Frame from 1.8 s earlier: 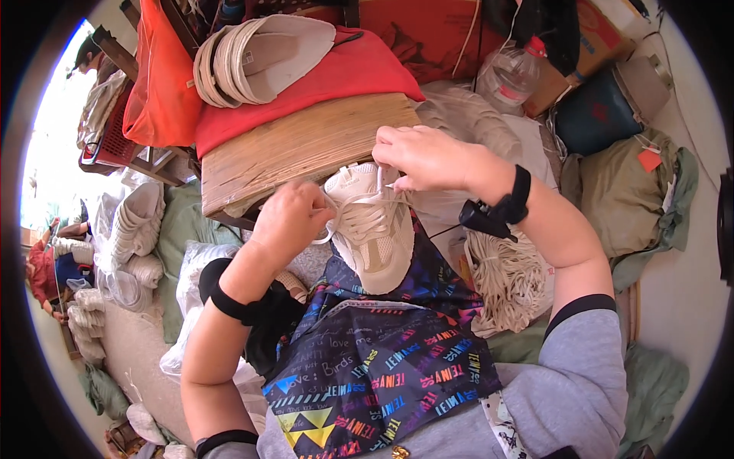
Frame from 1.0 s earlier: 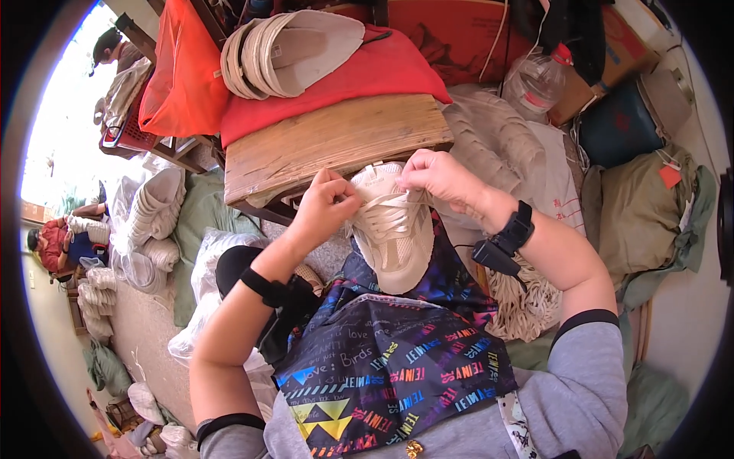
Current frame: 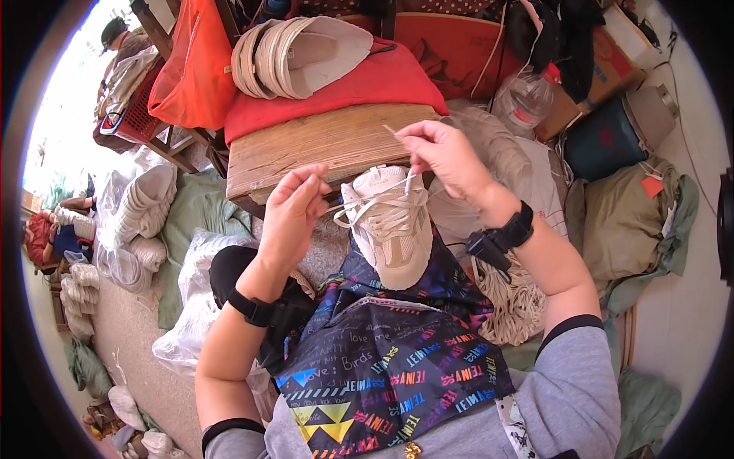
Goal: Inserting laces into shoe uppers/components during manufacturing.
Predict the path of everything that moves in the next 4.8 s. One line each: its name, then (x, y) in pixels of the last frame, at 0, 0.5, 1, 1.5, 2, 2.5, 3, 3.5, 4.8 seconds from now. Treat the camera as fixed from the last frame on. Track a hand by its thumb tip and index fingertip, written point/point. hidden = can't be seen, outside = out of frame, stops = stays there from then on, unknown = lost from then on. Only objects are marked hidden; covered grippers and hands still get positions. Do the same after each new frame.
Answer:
white sneaker upper: (390, 227) (391, 225) (392, 226) (393, 226) (387, 231) (391, 228) (391, 228) (391, 228) (407, 264)
white flat shoelace: (381, 207) (383, 208) (387, 213) (386, 212) (396, 207) (418, 211) (421, 216) (407, 210) hidden
white sneaker upper: hidden hidden hidden hidden hidden (361, 247) (376, 271) (327, 245) (394, 190)
left hand: (312, 175)/(324, 166) (333, 206)/(338, 204) (346, 206)/(338, 209) (353, 204)/(349, 192) (383, 168)/(384, 178) (353, 241)/(346, 241) (380, 255)/(382, 234) (297, 234)/(301, 226) (343, 209)/(344, 196)
right hand: (406, 139)/(400, 139) (421, 184)/(427, 183) (418, 186)/(424, 181) (416, 186)/(415, 174) (394, 150)/(394, 157) (449, 194)/(446, 192) (474, 221)/(472, 222) (426, 197)/(425, 196) (430, 238)/(442, 182)

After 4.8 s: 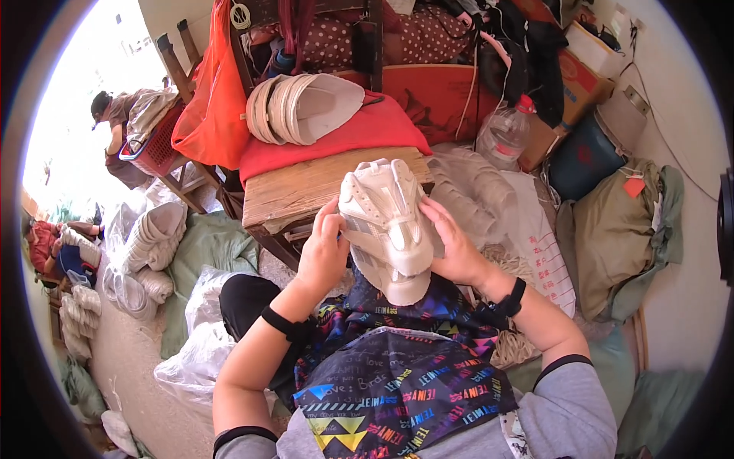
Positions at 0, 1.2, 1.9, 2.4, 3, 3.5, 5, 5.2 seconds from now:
white sneaker upper: (385, 218) (376, 244) (380, 246) (380, 245) (395, 239) (395, 239) (384, 238) (383, 239)
white flat shoelace: hidden hidden hidden (504, 302) (510, 271) (439, 240) (389, 258) (389, 258)
left hand: (342, 236)/(342, 224) (350, 225)/(335, 206) (350, 228)/(334, 211) (349, 236)/(336, 218) (345, 234)/(342, 212) (441, 270)/(449, 275) (373, 260)/(379, 275) (388, 259)/(385, 281)
right hand: (419, 256)/(425, 205) (416, 258)/(414, 248) (491, 286)/(493, 285) (498, 308)/(503, 307) (506, 240)/(503, 246) (432, 191)/(416, 196) (406, 254)/(409, 252) (407, 251)/(400, 240)

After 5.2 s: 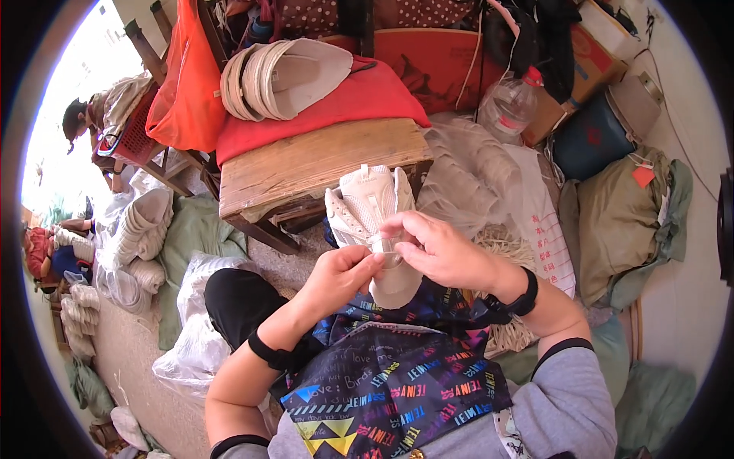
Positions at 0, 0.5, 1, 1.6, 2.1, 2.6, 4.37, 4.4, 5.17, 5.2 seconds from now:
white flat shoelace: (382, 252) (383, 255) (382, 235) stops
left hand: (381, 255)/(378, 277) (378, 254)/(382, 270) (368, 248)/(357, 231) (385, 265)/(370, 228) (383, 266)/(368, 227) (384, 267)/(367, 226) (132, 349)/(133, 348) (131, 341)/(132, 339) (336, 231)/(340, 219) (339, 232)/(341, 219)
right hand: (402, 245)/(396, 231) (394, 249)/(392, 241) (401, 228)/(401, 225) (399, 230)/(406, 225) (392, 231)/(397, 231) (392, 230)/(402, 228) (535, 224)/(529, 218) (541, 223)/(534, 215) (530, 219)/(533, 212) (510, 214)/(514, 200)

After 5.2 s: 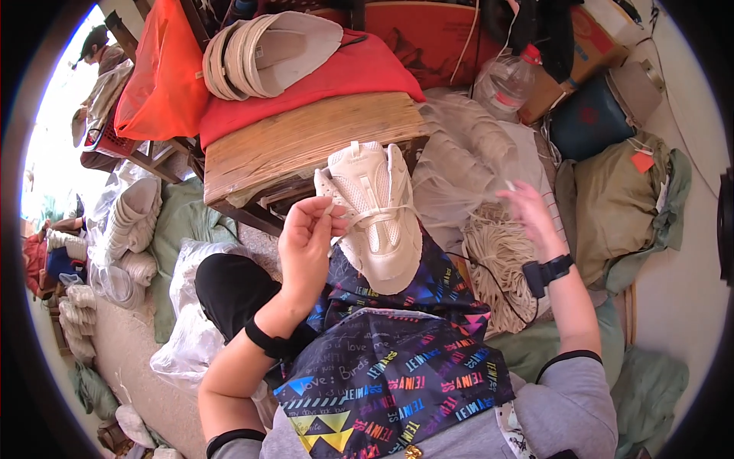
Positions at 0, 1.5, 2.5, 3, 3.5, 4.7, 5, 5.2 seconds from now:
left hand: (329, 215)/(331, 201) (351, 231)/(352, 243) (357, 240)/(348, 220) (358, 232)/(346, 222) (350, 218)/(342, 220) (365, 194)/(365, 187) (351, 194)/(355, 180) (346, 195)/(348, 178)
right hand: (508, 192)/(511, 179) (397, 211)/(409, 212) (403, 218)/(388, 189) (403, 217)/(387, 197) (394, 221)/(387, 197) (385, 212)/(389, 198) (369, 190)/(377, 186) (373, 170)/(382, 167)

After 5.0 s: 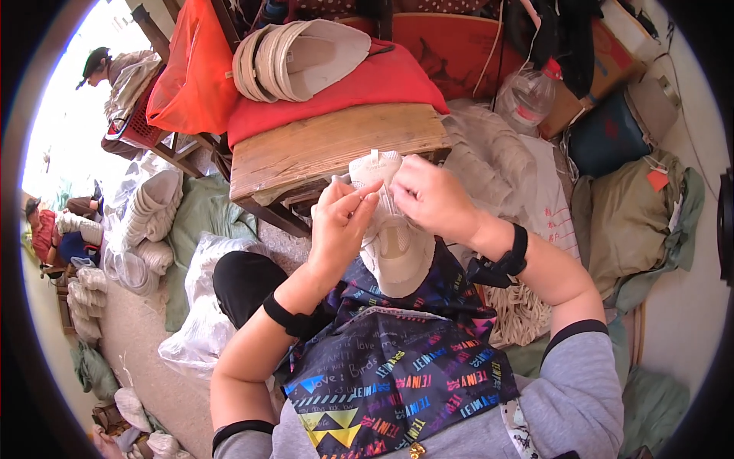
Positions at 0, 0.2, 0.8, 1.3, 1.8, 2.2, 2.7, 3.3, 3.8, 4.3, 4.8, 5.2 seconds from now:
white sneaker upper: (391, 224) (390, 222) (392, 224) (391, 223) (375, 228) (384, 223) (389, 221) (386, 221) (388, 222) (372, 228) (384, 221) (389, 221)
white flat shoelace: (388, 215) (390, 214) (378, 219) (375, 221) (418, 148) (342, 187) (369, 213) (373, 220) (369, 218) (316, 162) (339, 118) (386, 213)
left hand: (375, 198)/(379, 186) (370, 199)/(372, 183) (367, 189)/(377, 186) (358, 187)/(367, 173) (388, 205)/(416, 195) (230, 130)/(250, 169) (362, 244)/(349, 231) (335, 230)/(339, 239) (298, 179)/(302, 210) (96, 36)/(71, 85) (152, 128)/(177, 96) (151, 248)/(149, 240)
right hand: (392, 196)/(400, 192) (397, 177)/(405, 175) (376, 194)/(377, 201) (371, 188)/(373, 191) unknown

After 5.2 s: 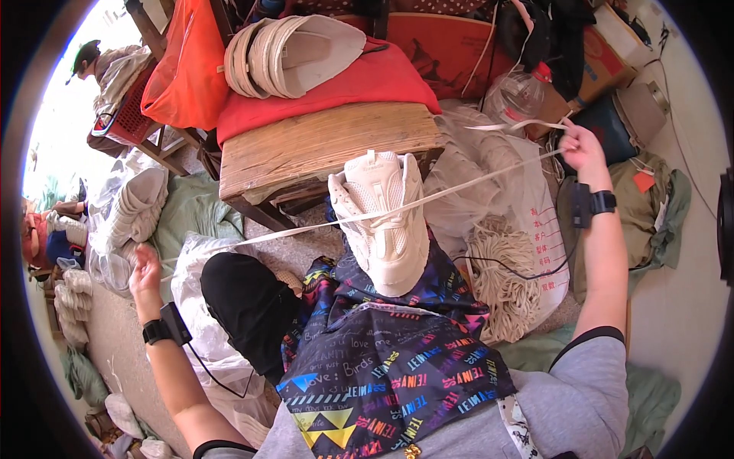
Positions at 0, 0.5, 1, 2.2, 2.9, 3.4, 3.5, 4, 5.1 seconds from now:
left hand: (138, 248)/(136, 240) (183, 219)/(196, 212) (365, 231)/(364, 222) (348, 229)/(349, 228) (348, 239)/(345, 231) (358, 233)/(360, 249) (360, 232)/(362, 252) (357, 226)/(359, 244) (361, 212)/(352, 212)
right hand: (567, 124)/(561, 117) (561, 162)/(557, 161) (409, 205)/(411, 200) (408, 198)/(413, 198) (417, 212)/(421, 222) (405, 209)/(415, 215) (407, 211)/(417, 215) (417, 213)/(418, 210) (391, 202)/(399, 196)

